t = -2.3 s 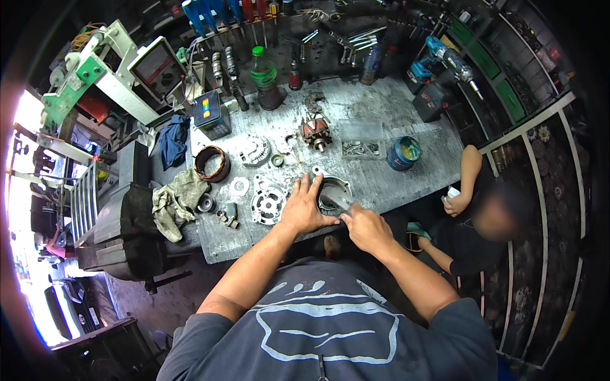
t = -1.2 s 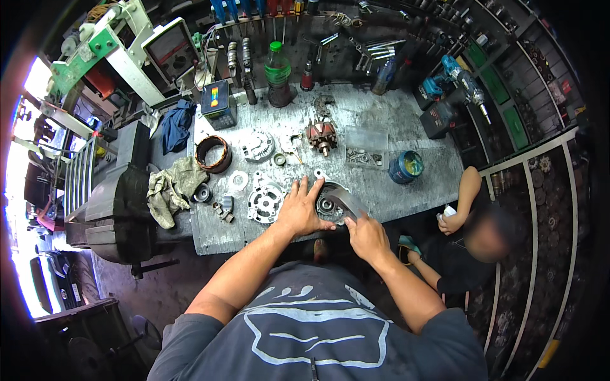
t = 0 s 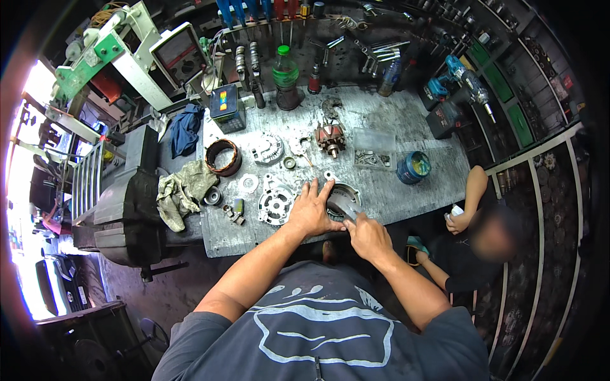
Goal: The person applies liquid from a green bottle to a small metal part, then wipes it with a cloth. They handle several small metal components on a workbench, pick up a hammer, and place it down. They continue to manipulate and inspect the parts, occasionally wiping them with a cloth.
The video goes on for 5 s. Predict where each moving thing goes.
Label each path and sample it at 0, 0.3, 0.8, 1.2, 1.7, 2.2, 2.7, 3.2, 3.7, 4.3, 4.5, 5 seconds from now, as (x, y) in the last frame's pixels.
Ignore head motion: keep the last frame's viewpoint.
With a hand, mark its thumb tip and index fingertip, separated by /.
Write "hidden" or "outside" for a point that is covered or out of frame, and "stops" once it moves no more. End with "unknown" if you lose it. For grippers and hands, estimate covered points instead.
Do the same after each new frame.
claw hammer with blue handle: (350, 211) (357, 210) (357, 211) (349, 215) (352, 207) (357, 205) (359, 208) (352, 207) (354, 208) (365, 210) (388, 206) (454, 149)
left hand: (343, 230)/(330, 178) (343, 230)/(330, 179) (342, 230)/(330, 179) (342, 230)/(331, 179) (342, 229)/(330, 179) (343, 229)/(330, 178) (342, 229)/(330, 178) (342, 228)/(329, 178) (342, 228)/(330, 177) (340, 228)/(328, 177) (338, 223)/(326, 174) (293, 228)/(279, 190)
right hand: (349, 222)/(360, 223) (357, 223)/(368, 223) (357, 222)/(368, 223) (351, 224)/(363, 225) (351, 220)/(362, 221) (355, 217)/(365, 218) (357, 221)/(369, 222) (352, 219)/(361, 221) (353, 222)/(364, 223) (357, 222)/(366, 221) (384, 222)/(387, 219) (458, 163)/(456, 154)

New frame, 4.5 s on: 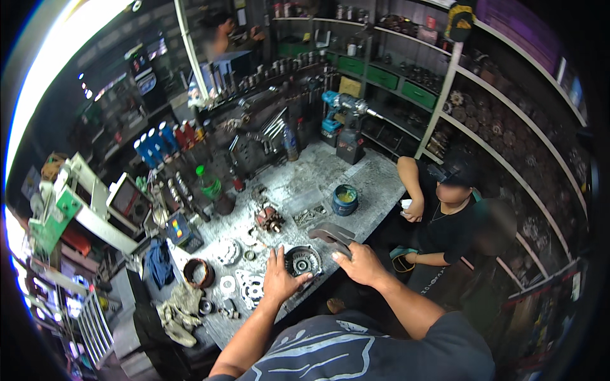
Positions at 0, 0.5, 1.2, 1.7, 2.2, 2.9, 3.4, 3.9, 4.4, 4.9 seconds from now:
claw hammer with blue handle: (338, 241) (358, 165) (325, 168) (337, 178) stops
dirty beige cloth: (179, 313) (179, 313) (179, 313) (178, 309) (159, 314) (172, 314) (174, 313) (162, 328) (191, 318) (214, 303)
left hand: (310, 277)/(279, 247) (277, 299)/(250, 276) (272, 335)/(240, 335) (181, 301)/(166, 314) (159, 317)/(154, 306) (179, 315)/(161, 302) (178, 316)/(172, 308) (151, 337)/(147, 330) (184, 326)/(174, 316) (217, 294)/(203, 286)
right hand: (338, 254)/(341, 251) (363, 174)/(359, 168) (329, 172)/(327, 167) (287, 210)/(286, 182) (223, 298)/(217, 270) (162, 318)/(158, 317) (193, 330)/(187, 323) (230, 290)/(234, 288) (298, 188)/(306, 178) (208, 297)/(202, 319)

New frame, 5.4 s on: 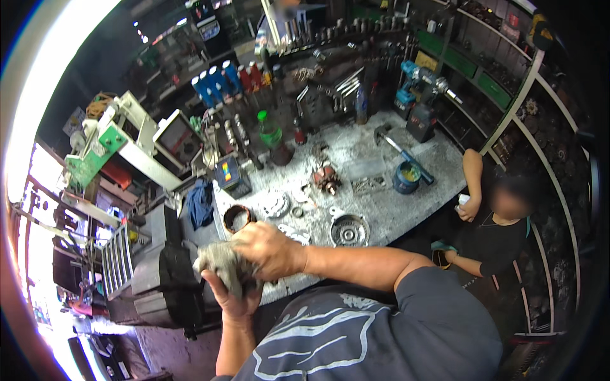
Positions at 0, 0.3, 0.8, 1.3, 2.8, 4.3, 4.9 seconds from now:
dirty beige cloth: (225, 267) (244, 235) (210, 259) (215, 278) stops
left hand: (205, 276)/(227, 244) (282, 286)/(243, 256) (213, 262)/(198, 255) (247, 264)/(233, 251) (347, 247)/(338, 229) (299, 278)/(293, 264) (289, 282)/(284, 271)
right hand: (243, 277)/(228, 251) (254, 237)/(243, 240) (305, 260)/(300, 248) (325, 233)/(319, 222) (386, 237)/(383, 225) (355, 225)/(355, 214) (363, 183)/(360, 184)

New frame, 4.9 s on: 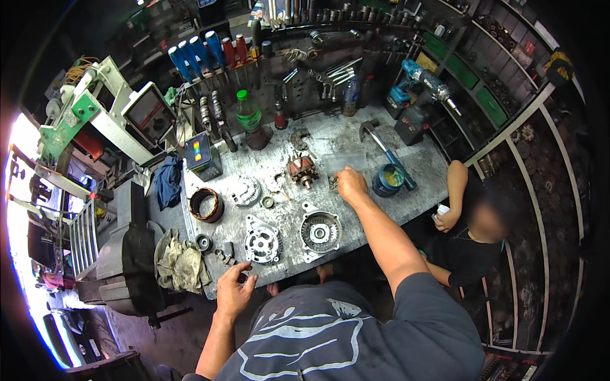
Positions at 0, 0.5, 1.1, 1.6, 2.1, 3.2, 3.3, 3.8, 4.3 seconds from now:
left hand: (254, 278)/(249, 265) (271, 286)/(265, 275) (263, 277)/(258, 265) (233, 288)/(228, 277) (273, 267)/(268, 253) (276, 265)/(274, 262) (273, 267)/(269, 263) (247, 266)/(242, 262) (258, 263)/(254, 257)
right hand: (341, 179)/(338, 178) (341, 179)/(338, 180) (347, 177)/(343, 176) (349, 175)/(351, 171) (346, 178)/(348, 170) (333, 182)/(329, 175) (332, 182)/(329, 174) (340, 180)/(341, 177) (332, 182)/(333, 179)

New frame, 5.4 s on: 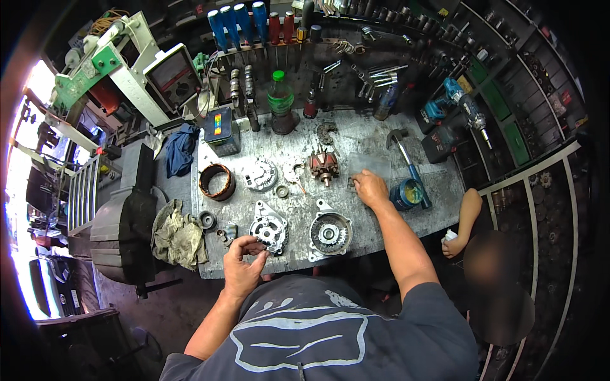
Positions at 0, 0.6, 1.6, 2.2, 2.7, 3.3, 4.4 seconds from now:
small metal screws: hidden hidden hidden hidden hidden (352, 178) (275, 250)
left hand: (265, 253)/(254, 238) (272, 252)/(261, 237) (268, 254)/(258, 239) (262, 261)/(256, 251) (258, 255)/(255, 248) (250, 245)/(260, 243) (270, 239)/(280, 236)
right hand: (356, 181)/(354, 178) (356, 180)/(354, 180) (366, 183)/(360, 179) (361, 178)/(360, 178) (363, 179)/(362, 178) (348, 178)/(349, 177) (310, 235)/(305, 224)

